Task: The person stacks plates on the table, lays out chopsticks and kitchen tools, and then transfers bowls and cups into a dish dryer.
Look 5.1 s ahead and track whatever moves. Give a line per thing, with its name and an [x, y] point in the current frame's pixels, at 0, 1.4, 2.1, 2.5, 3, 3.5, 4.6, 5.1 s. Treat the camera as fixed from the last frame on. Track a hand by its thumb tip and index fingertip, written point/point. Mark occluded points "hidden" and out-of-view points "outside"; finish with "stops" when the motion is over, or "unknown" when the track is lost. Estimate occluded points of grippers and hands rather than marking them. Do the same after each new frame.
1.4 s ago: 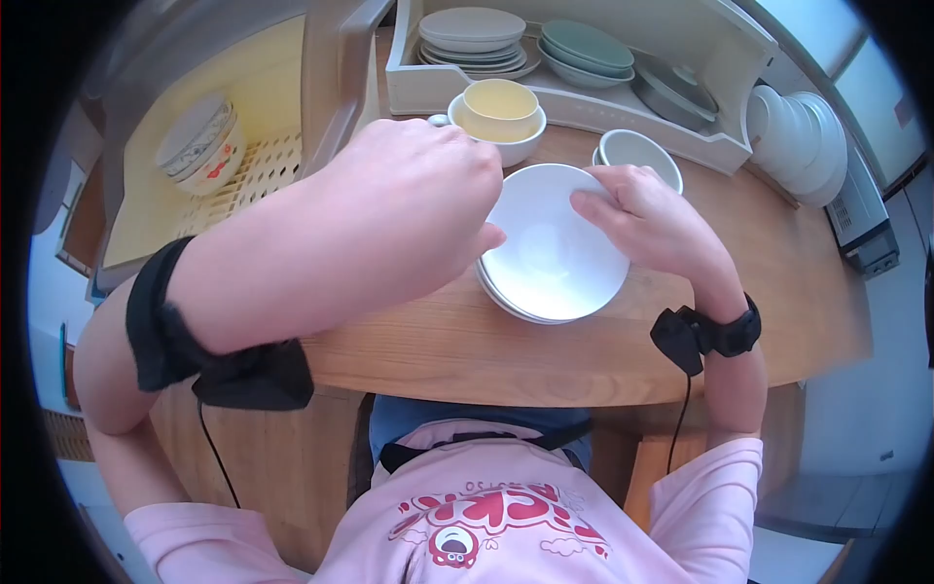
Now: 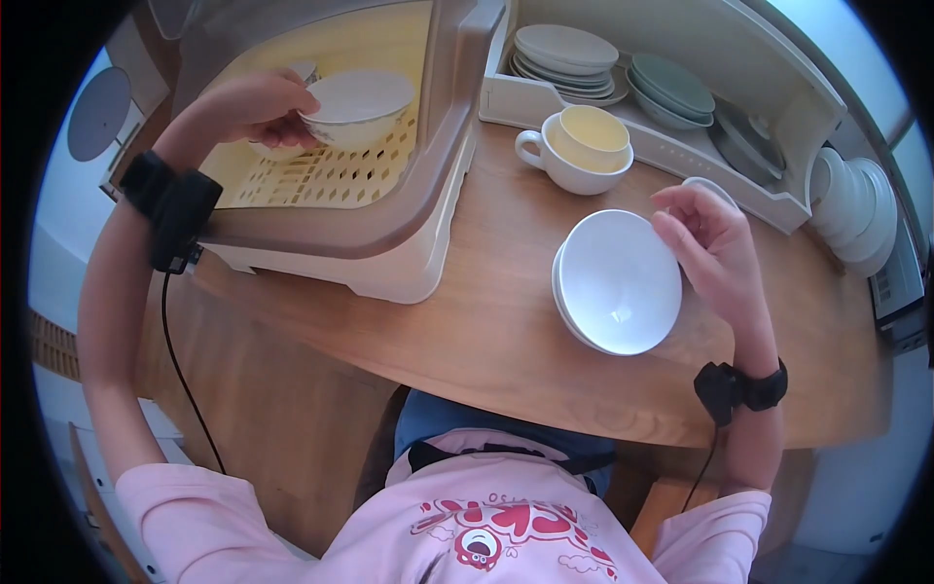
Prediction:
large white floral bowl: [620, 280] [650, 253] [615, 230] [332, 34] [369, 83] [371, 97] stops
large white floral bowl: [559, 292] [559, 292] [559, 292] [559, 292] [559, 292] [559, 292] [626, 285] [620, 291]
left hand: [310, 102]/[310, 110] [629, 321]/[589, 232] [407, 120]/[458, 66] [265, 28]/[271, 52] [321, 83]/[328, 96] [328, 94]/[345, 80] [584, 274]/[569, 182] [552, 221]/[572, 213]
right hand: [661, 214]/[659, 205] [681, 210]/[675, 211] [776, 221]/[723, 220] [672, 219]/[670, 226] [657, 231]/[657, 234] [653, 233]/[655, 238] [647, 244]/[633, 245] [717, 231]/[671, 224]

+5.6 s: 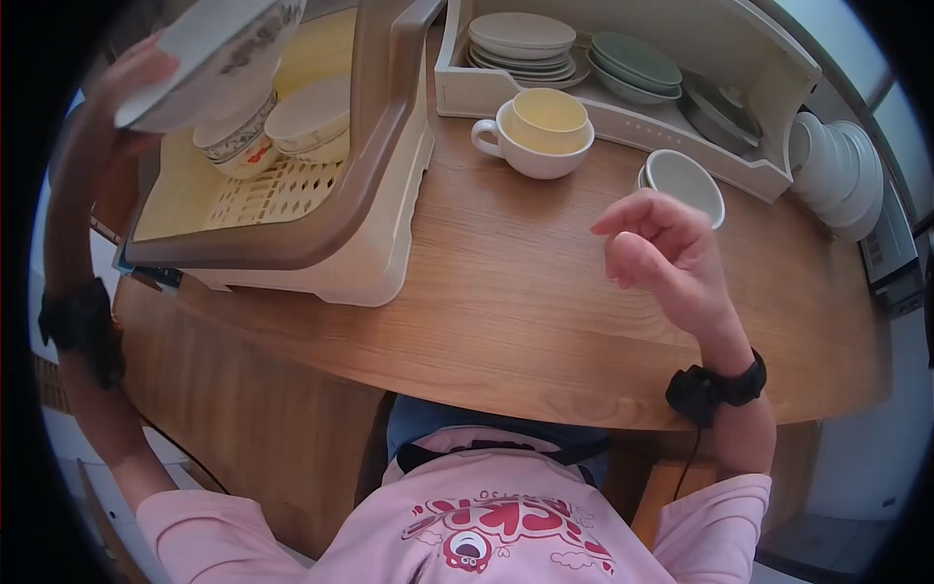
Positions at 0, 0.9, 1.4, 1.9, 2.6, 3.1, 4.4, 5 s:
large white floral bowl: [219, 61] [309, 105] [306, 109] [304, 96] stops
small plain white bowl: [642, 181] [642, 181] [642, 181] [632, 255] [630, 250] [629, 266] [207, 208] [238, 179]
stack of small green-rimmed bowls: [684, 187] [684, 187] [684, 187] [656, 219] [686, 193] [712, 178] [672, 189] [645, 201]
left hand: [163, 61]/[185, 43] [280, 103]/[289, 106] [278, 108]/[277, 118] [247, 55]/[253, 7] [587, 289]/[550, 235] [585, 257]/[575, 257] [185, 217]/[201, 200] [173, 135]/[170, 141]
right hand: [615, 242]/[602, 233] [607, 241]/[604, 241] [713, 177]/[719, 170] [684, 200]/[679, 200] [715, 168]/[703, 157] [740, 163]/[728, 151] [708, 170]/[697, 163] [682, 175]/[670, 168]

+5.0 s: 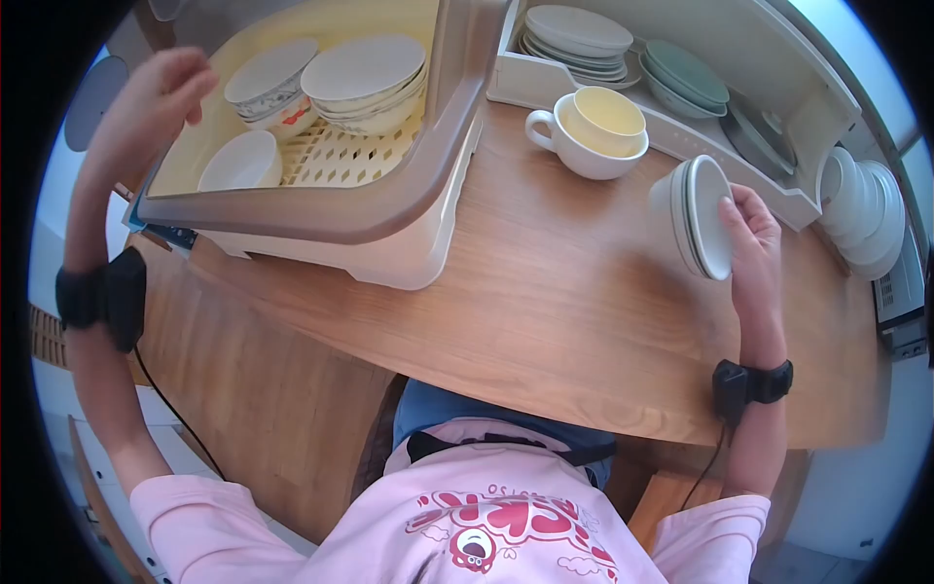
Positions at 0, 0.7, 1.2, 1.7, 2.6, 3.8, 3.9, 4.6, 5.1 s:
stack of small green-rimmed bowls: [695, 218] [675, 272] [591, 106] [210, 98] [242, 131] [247, 123] stops
wide white mug: [595, 152] [595, 152] [595, 152] [595, 152] [595, 152] [595, 152] [595, 152] [595, 152] [614, 190]
pale yellow cup: [606, 121] [606, 121] [606, 121] [606, 121] [606, 121] [606, 121] [606, 121] [615, 110] [623, 157]
left hand: [210, 85]/[206, 92] [652, 243]/[607, 227] [685, 3]/outside [198, 94]/[212, 85] [229, 133]/[239, 117] [332, 68]/[335, 58] [326, 50]/[331, 40] [528, 220]/[554, 177] [576, 185]/[567, 166]
right hand: [727, 196]/[715, 187] [711, 220]/[703, 198] [772, 226]/[724, 217] [752, 193]/[719, 207] [731, 186]/[705, 207] [694, 199]/[681, 215] [690, 192]/[677, 200] [629, 97]/[623, 91] [625, 129]/[618, 128]

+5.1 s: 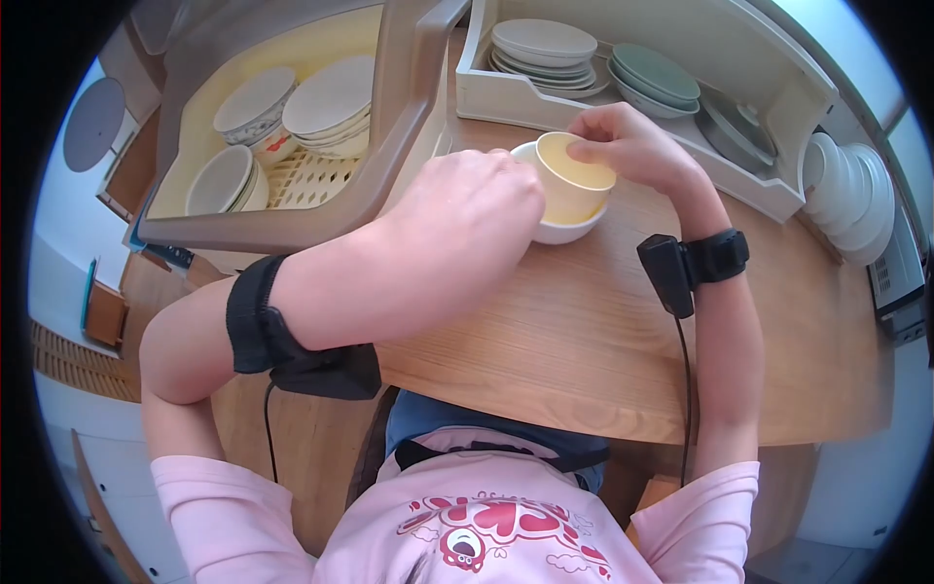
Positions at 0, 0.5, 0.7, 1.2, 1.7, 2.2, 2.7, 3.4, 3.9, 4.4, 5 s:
wide white mug: [559, 215] [568, 225] [572, 222] [586, 258] [484, 86] [264, 147] [304, 175] [312, 186] [350, 180] stops
pale yellow cup: [574, 177] [610, 178] [632, 162] [672, 118] [718, 86] [688, 82] [660, 91] [242, 123] [292, 163] [297, 181] [297, 184]
left hand: [511, 217]/[502, 200] [535, 218]/[502, 210] [542, 222]/[504, 215] [525, 230]/[520, 225] [202, 98]/[232, 73] [225, 138]/[249, 126] [272, 181]/[294, 165] [274, 177]/[291, 157] [284, 164]/[289, 151] [273, 136]/[273, 146] [144, 207]/[152, 197]
right hand: [574, 148]/[569, 147] [602, 132]/[601, 143] [632, 107]/[624, 117] [693, 73]/[672, 73] [732, 67]/[711, 51] [716, 61]/[694, 50] [691, 61]/[670, 55] outside [302, 108]/[300, 109] [321, 139]/[315, 144] [291, 215]/[289, 173]

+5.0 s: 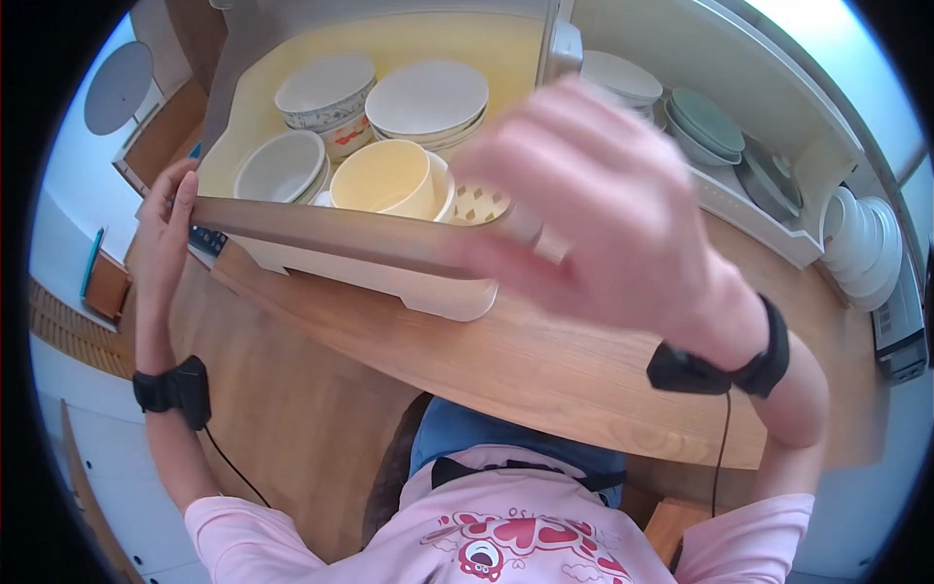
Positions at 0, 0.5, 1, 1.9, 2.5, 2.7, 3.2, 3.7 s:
large white floral bowl: [426, 102] [426, 102] [426, 102] [426, 102] [426, 102] [433, 102] [429, 78] [445, 44]
stack of small green-rimmed bowls: [282, 169] [282, 169] [282, 169] [282, 169] [282, 169] [285, 165] [295, 134] hidden
pale yellow cup: [382, 181] [382, 181] [382, 181] [382, 181] [382, 181] [389, 182] [401, 134] [426, 73]
cream dish dryer box: [376, 213] [376, 213] [376, 213] [376, 213] [376, 213] [371, 220] [380, 181] [399, 120]
translucent dish dryer lid: [372, 12] hidden hidden [362, 79] [356, 97] [363, 96] [366, 63] [390, 27]

